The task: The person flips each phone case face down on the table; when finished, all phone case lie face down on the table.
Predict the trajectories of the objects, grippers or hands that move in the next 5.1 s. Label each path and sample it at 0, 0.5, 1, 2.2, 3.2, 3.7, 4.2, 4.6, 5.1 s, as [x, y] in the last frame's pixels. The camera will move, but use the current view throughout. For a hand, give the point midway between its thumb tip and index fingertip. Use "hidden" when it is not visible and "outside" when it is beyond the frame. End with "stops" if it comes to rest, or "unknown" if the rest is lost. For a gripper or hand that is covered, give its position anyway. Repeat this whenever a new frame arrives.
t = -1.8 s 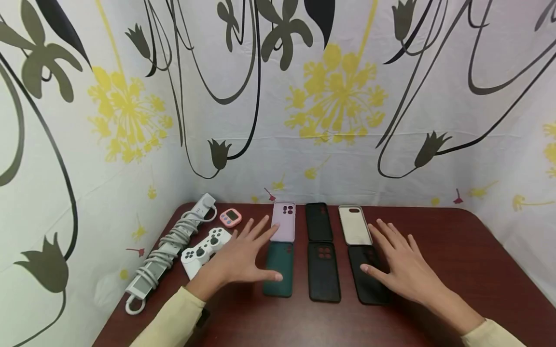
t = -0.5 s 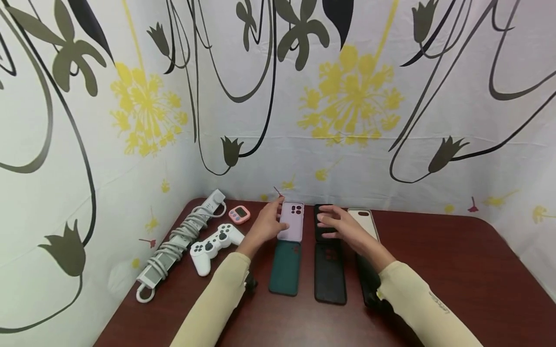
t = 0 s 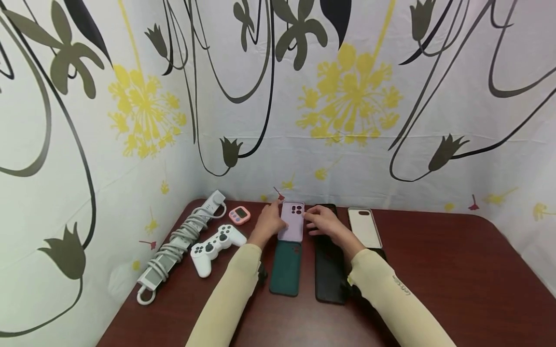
left hand: [288, 213] [289, 218] [289, 219] [281, 212] [288, 210] [295, 210] [298, 214] stops
right hand: [309, 214] [306, 218] [311, 222] [298, 218] [296, 210] [297, 209] [298, 208] [300, 204] [303, 205]

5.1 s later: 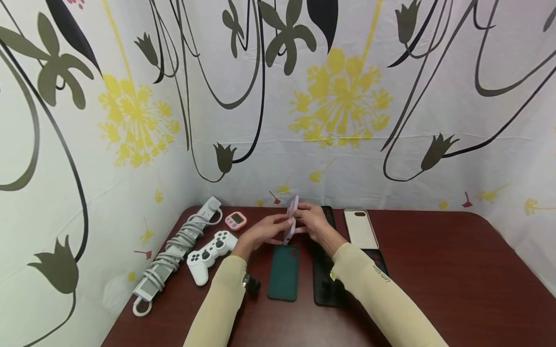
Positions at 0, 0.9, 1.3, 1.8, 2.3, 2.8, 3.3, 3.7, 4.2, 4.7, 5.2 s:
left hand: [296, 218] [288, 220] [288, 221] [287, 222] [287, 224] [289, 221] [316, 217] [321, 223] [318, 223] [317, 217] [316, 217]
right hand: [299, 208] [304, 212] [304, 219] [305, 223] [306, 227] [310, 220] [337, 218] [342, 224] [343, 225] [341, 224] [336, 224]

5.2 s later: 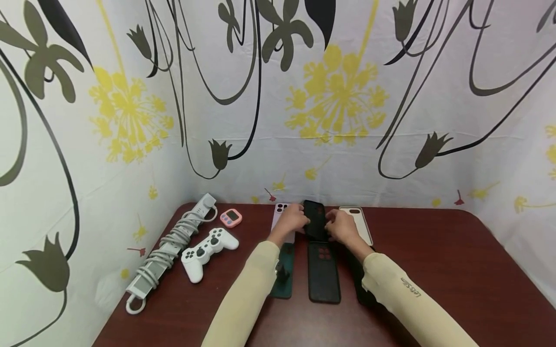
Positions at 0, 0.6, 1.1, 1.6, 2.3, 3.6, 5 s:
left hand: [311, 215] [307, 212] [311, 209] [317, 209] [326, 212] [327, 212] [317, 215]
right hand: [331, 222] [323, 219] [324, 216] [328, 215] [327, 208] [335, 204] [336, 214]

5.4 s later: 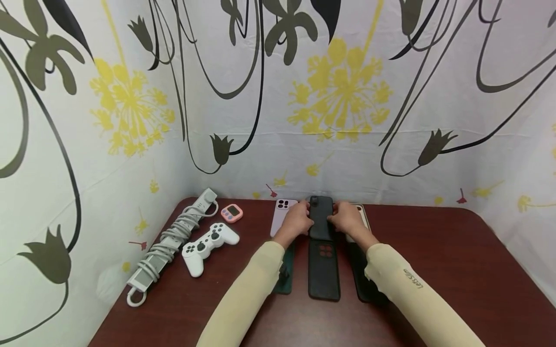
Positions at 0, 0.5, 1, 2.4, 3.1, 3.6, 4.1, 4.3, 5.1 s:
cream and grey phone case: [357, 224] [357, 224] [357, 224] [357, 224] [357, 223] [358, 223] [358, 223] [358, 223] [343, 217]
left hand: [316, 213] [314, 217] [314, 220] [343, 214] [353, 229] [351, 226] [354, 223] [352, 218] [345, 206]
right hand: [335, 212] [332, 216] [332, 215] [374, 214] [371, 219] [371, 220] [371, 220] [370, 221] [353, 222]

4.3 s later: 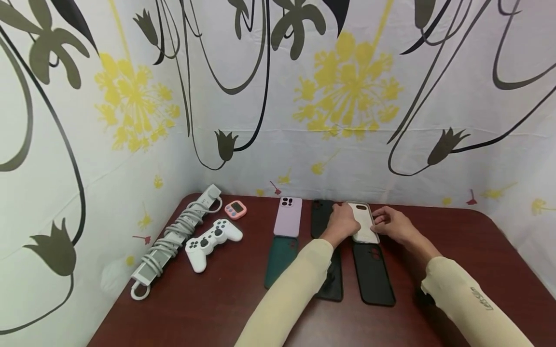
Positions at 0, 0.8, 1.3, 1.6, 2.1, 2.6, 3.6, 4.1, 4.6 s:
cream and grey phone case: [363, 223] [349, 217] [352, 217] [355, 217] [359, 218] [361, 217] [365, 215] [361, 218] [362, 219]
left hand: [357, 217] [350, 205] [359, 205] [364, 206] [368, 211] [368, 215] [360, 214] [354, 214] [354, 217]
right hand: [376, 221] [358, 221] [366, 210] [363, 212] [367, 205] [368, 204] [378, 204] [377, 209] [377, 213]

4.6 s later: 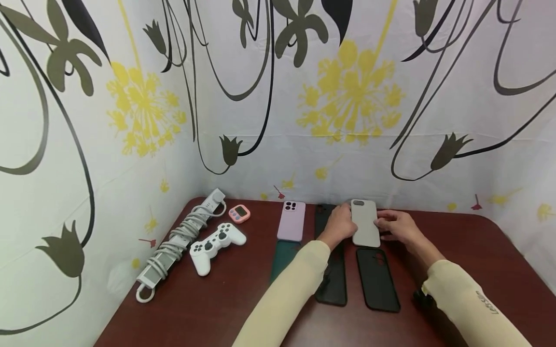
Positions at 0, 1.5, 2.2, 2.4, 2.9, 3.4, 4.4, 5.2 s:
left hand: [357, 221] [358, 224] [366, 234] [367, 241] [372, 264] [379, 270] [384, 272] [387, 269]
right hand: [380, 217] [380, 221] [387, 237] [389, 243] [390, 257] [390, 265] [402, 259] [395, 253]

